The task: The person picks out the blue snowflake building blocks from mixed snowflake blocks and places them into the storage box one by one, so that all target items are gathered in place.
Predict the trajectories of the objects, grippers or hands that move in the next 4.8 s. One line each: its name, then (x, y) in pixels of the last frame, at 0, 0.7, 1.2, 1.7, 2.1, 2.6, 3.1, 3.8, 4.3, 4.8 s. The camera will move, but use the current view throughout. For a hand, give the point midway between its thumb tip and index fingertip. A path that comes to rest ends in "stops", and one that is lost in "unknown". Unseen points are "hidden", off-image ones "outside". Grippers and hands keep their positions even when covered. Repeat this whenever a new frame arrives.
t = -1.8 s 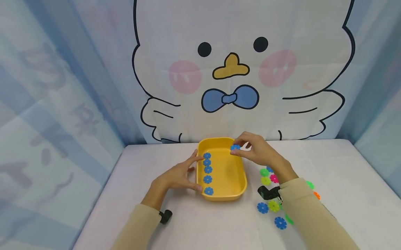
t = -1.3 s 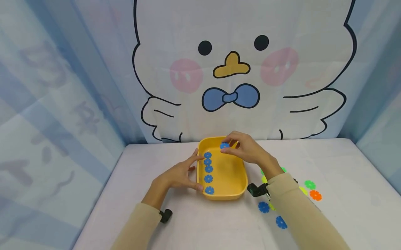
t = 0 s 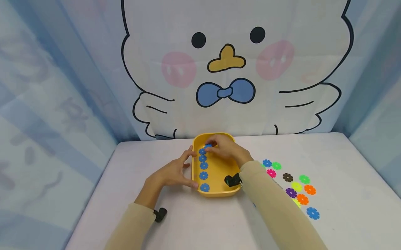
right hand: (206, 147) (208, 150) (209, 150) (208, 148) (214, 145) (230, 146) (244, 148) (261, 155) (264, 159) (266, 161)

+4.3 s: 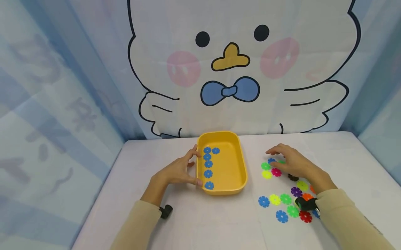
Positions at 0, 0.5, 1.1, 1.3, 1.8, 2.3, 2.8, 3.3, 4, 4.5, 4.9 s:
blue snowflake block: (271, 161) (271, 161) (272, 162) (273, 162) (274, 161) (274, 162) (265, 154) (253, 147) (232, 141) (225, 136) (215, 137)
right hand: (269, 158) (271, 160) (270, 162) (271, 162) (271, 162) (271, 162) (263, 156) (250, 149) (231, 144) (224, 137) (214, 138)

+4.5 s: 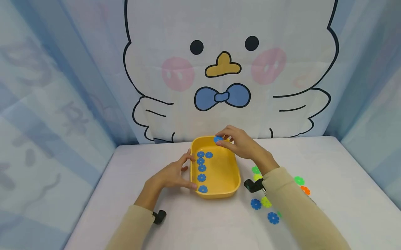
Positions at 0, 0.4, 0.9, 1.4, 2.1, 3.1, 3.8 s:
blue snowflake block: (219, 140) (208, 140) (204, 149) (203, 152) (208, 157) hidden (212, 160)
right hand: (218, 140) (208, 142) (203, 150) (203, 153) (207, 157) (208, 159) (226, 158)

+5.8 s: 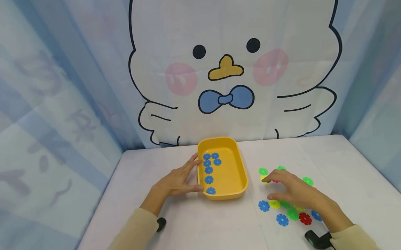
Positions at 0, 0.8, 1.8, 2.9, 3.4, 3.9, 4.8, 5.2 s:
blue snowflake block: (264, 206) (264, 206) (265, 208) (254, 176) (244, 171) (233, 167) (217, 163) (216, 162)
right hand: (264, 189) (258, 203) (260, 211) (251, 177) (242, 172) (232, 170) (215, 164) (214, 163)

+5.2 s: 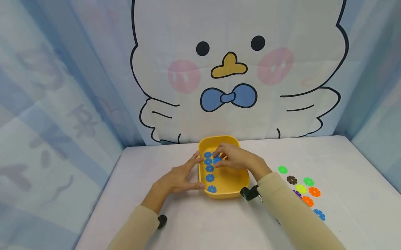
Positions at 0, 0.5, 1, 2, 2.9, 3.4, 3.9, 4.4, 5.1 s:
right hand: (215, 162) (216, 167) (217, 166) (219, 167) (245, 170) (258, 180) (268, 188) (271, 197) (277, 212)

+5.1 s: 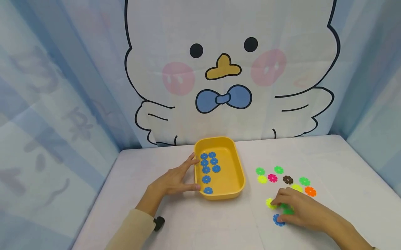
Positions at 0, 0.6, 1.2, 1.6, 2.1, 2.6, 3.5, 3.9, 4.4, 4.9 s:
blue snowflake block: (279, 219) (279, 218) (281, 218) (281, 221) (282, 222) (277, 218) (255, 179) (240, 168) (230, 164) (222, 164)
right hand: (273, 212) (274, 218) (276, 219) (275, 221) (275, 224) (275, 220) (253, 181) (240, 171) (229, 166) (221, 166)

